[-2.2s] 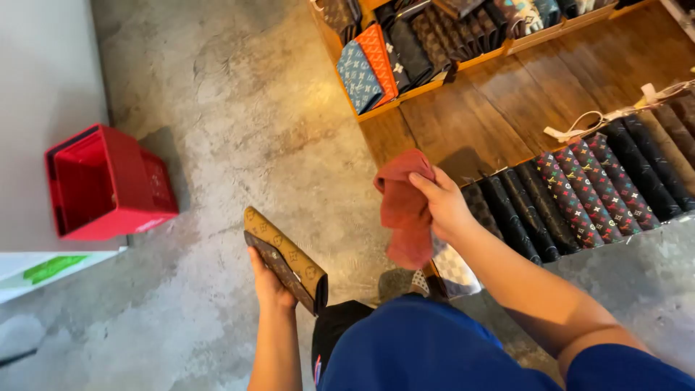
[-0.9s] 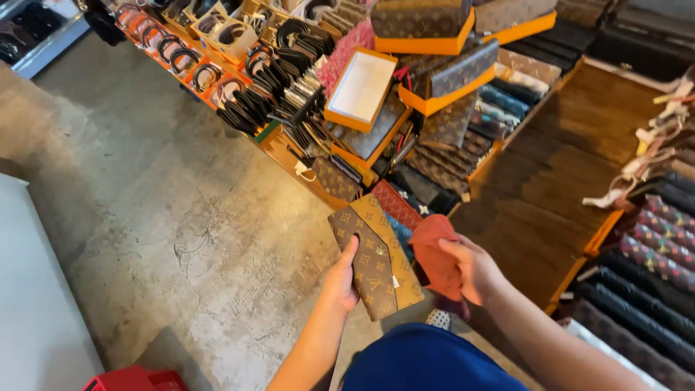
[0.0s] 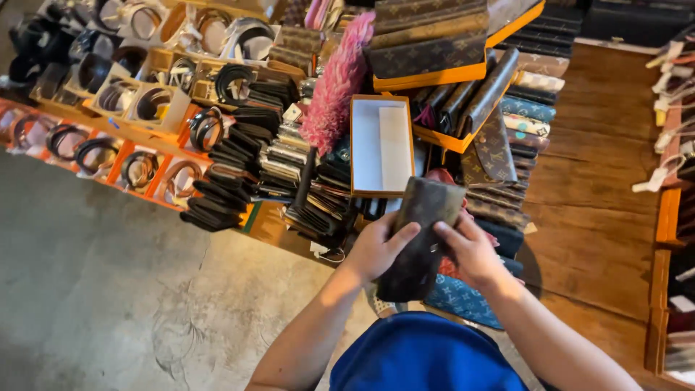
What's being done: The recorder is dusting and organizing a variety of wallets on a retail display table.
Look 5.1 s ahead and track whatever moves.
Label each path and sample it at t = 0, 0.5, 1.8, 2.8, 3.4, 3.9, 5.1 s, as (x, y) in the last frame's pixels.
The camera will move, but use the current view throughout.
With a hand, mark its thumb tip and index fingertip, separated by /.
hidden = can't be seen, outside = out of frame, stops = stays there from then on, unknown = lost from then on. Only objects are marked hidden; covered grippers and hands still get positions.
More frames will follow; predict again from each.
brown and tan monogram flap wallet: (421, 239) (457, 220) (494, 233) (445, 222) (442, 232) (399, 271) (399, 271)
red cleaning cloth: (443, 185) (438, 169) stops
pink feather duster: (338, 87) (345, 83) outside (463, 240) (661, 232) (451, 189) (467, 209)
orange box with white interior: (381, 146) (381, 146) (381, 146) (381, 146) (381, 146) (385, 102) (388, 82)
left hand: (424, 224)/(416, 218) (317, 140)/(312, 129) (444, 237)/(408, 204) (382, 195)/(374, 172) (446, 215)/(444, 191) (358, 154)/(352, 133) (354, 128)/(344, 102)
right hand: (434, 226)/(438, 205) (459, 222)/(485, 209) (663, 292)/(660, 287) (505, 295)/(498, 275) (622, 331)/(627, 319) (520, 279)/(519, 259) (565, 294)/(563, 270)

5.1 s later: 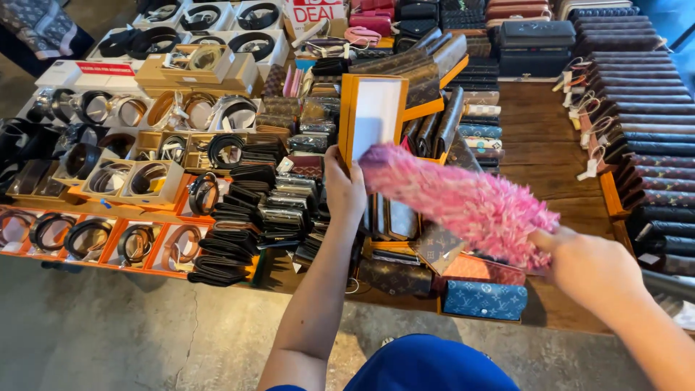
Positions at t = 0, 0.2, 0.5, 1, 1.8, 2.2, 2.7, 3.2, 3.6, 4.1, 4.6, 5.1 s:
brown and tan monogram flap wallet: (440, 245) (440, 245) (440, 245) (440, 245) (440, 245) (440, 245) (440, 245) (440, 245) (440, 245) (468, 175) (480, 163) (547, 224)
pink feather duster: (462, 206) (470, 157) (535, 124) (417, 146) outside (662, 143) stops
orange box with white interior: (374, 125) (382, 137) (328, 124) (386, 151) (540, 185) (551, 203) (567, 259) (539, 281) (547, 286) (557, 298) stops
left hand: (351, 164)/(339, 146) (357, 169)/(352, 142) (352, 162)/(358, 167) (392, 198)/(421, 217) (549, 212)/(554, 224) (538, 242)/(536, 246) (535, 281)/(531, 262) (527, 312)/(528, 302) (519, 320)/(529, 308) (418, 251)/(406, 206) (443, 246)/(448, 227) (498, 245)/(502, 238)
right hand: (555, 264)/(547, 245) (525, 250)/(534, 230) (554, 254)/(554, 231) (484, 252)/(487, 240) (683, 219)/(692, 203) (655, 232)/(666, 200) (567, 240)/(552, 237) (571, 325)/(566, 311) (576, 320)/(573, 322) (515, 275)/(509, 259) (463, 235)/(440, 211) (556, 265)/(549, 254)

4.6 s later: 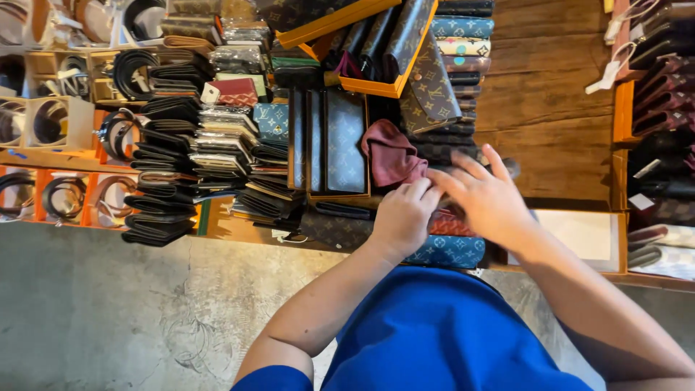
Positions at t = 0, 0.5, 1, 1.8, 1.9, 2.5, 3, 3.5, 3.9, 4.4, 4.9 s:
brown and tan monogram flap wallet: (478, 172) (558, 218) (552, 214) (540, 213) (543, 213) (599, 215) stops
orange box with white interior: (563, 241) (563, 241) (572, 243) (573, 246) (580, 241) stops
orange box with two dark monogram wallets: outside outside outside outside outside outside outside outside outside (572, 13) (427, 203)
tan and brown monogram flap wallet: outside outside outside outside outside outside outside outside outside (468, 14) (454, 206)
left hand: (433, 209)/(441, 188) (498, 231)/(505, 222) (513, 262)/(521, 252) (533, 263)/(528, 258) (518, 250)/(519, 243) (445, 203)/(449, 196) (465, 196)/(469, 186) (464, 202)/(465, 194) (454, 211)/(458, 203) (455, 196)/(456, 181) (416, 241)/(376, 183)
right hand: (459, 196)/(433, 169) (571, 229)/(568, 210) (580, 226)/(573, 204) (566, 224)/(562, 194) (575, 228)/(567, 191) (525, 57)/(527, 24) outside outside outside (603, 58)/(593, 63) (445, 248)/(436, 239)

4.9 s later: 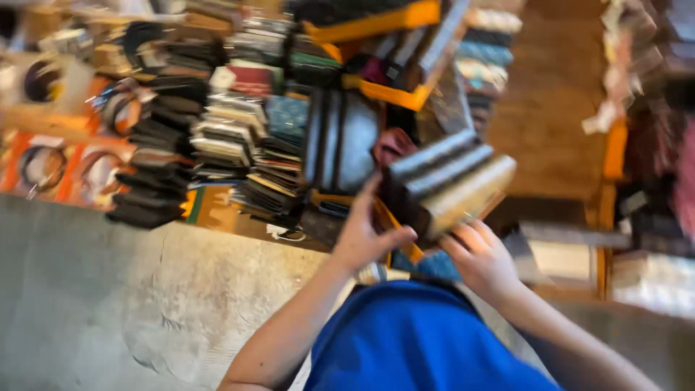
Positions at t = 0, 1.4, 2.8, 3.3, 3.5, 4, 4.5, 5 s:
pink feather duster: (684, 179) (684, 179) outside (429, 222) (563, 172) (657, 183) outside outside
orange box with two dark monogram wallets: (445, 190) (422, 168) (461, 166) stops
tan and brown monogram flap wallet: (469, 198) (667, 166) (511, 263) (454, 181) (456, 211) (390, 188) (567, 241) (616, 234)
left hand: (420, 236)/(382, 174) (411, 230)/(396, 194) (430, 250)/(425, 237) (376, 197)/(362, 183) (371, 210)/(356, 180) (324, 190)/(319, 176) (465, 248)/(461, 215) (524, 245)/(527, 219)
right hand: (445, 247)/(437, 237) (632, 180)/(655, 148) outside (511, 295)/(504, 273) (563, 258)/(561, 250) (619, 249)/(620, 238) outside (663, 215)/(693, 179)

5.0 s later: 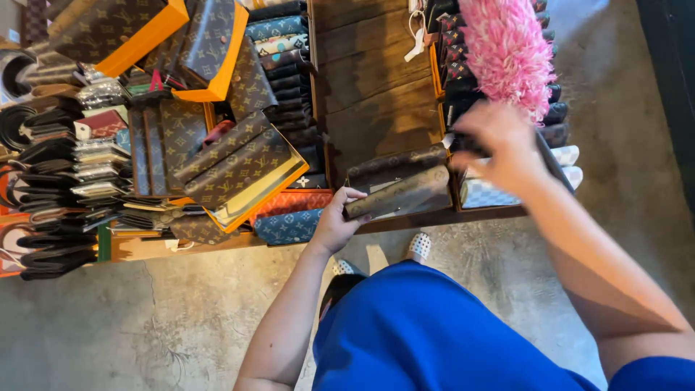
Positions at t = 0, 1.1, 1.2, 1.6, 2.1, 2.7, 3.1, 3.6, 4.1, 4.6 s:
brown and tan monogram flap wallet: (395, 164) (398, 162) (396, 164) (397, 180) (400, 191) (396, 206) (382, 215) (366, 192) (366, 192) hidden
orange box with two dark monogram wallets: (241, 172) (241, 172) (241, 172) (241, 172) (241, 172) (241, 172) (240, 186) (223, 187) (260, 189) (265, 187)
tan and brown monogram flap wallet: (397, 193) (399, 179) (397, 181) (396, 197) (400, 209) (397, 225) (378, 234) (396, 222) (396, 222) hidden
left hand: (372, 220)/(365, 197) (376, 202)/(372, 156) (375, 202)/(373, 160) (374, 216)/(373, 175) (378, 224)/(375, 184) (368, 222)/(375, 196) (290, 194)/(264, 156) (237, 210)/(238, 200) (254, 213)/(237, 167) (183, 107)/(130, 80)
right hand: (449, 163)/(455, 124) (426, 197)/(417, 147) (425, 196)/(418, 151) (430, 213)/(420, 167) (433, 222)/(422, 176) (427, 237)/(413, 188) (402, 235)/(407, 197) (279, 197)/(259, 155) (282, 130)/(276, 119) (218, 75)/(195, 41)

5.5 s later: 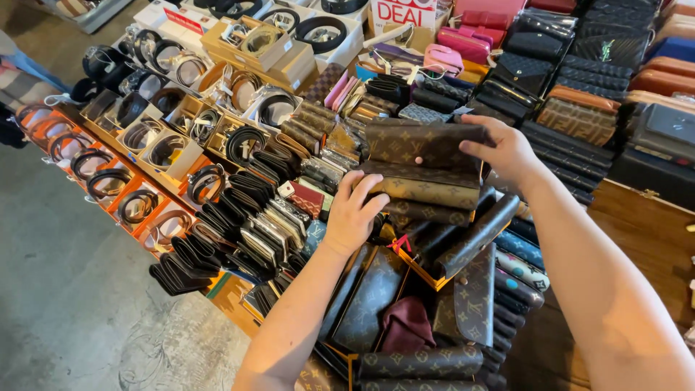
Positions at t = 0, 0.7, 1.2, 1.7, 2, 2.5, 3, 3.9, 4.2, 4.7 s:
pink feather duster: outside outside outside outside outside outside outside outside outside (667, 381)
orange box of brown and tan wallets: (424, 190) (427, 184) (431, 167) (379, 161) (290, 187) (289, 195) stops
brown monogram wallet with clasp: hidden hidden hidden hidden (402, 160) (402, 160) (424, 152) outside outside outside
left hand: (378, 197)/(387, 195) (391, 213)/(417, 159) (417, 199)/(380, 122) (319, 159)/(325, 144) (237, 194)/(248, 180) (340, 179)/(333, 155) (387, 169)/(381, 156) outside/(492, 383) outside (565, 373)/(542, 357)
right hand: (456, 156)/(458, 130) (459, 151)/(464, 130) (492, 136)/(485, 123) (443, 135)/(419, 128) (339, 157)/(339, 157) (490, 262)/(443, 209) (483, 271)/(451, 220) outside outside outside

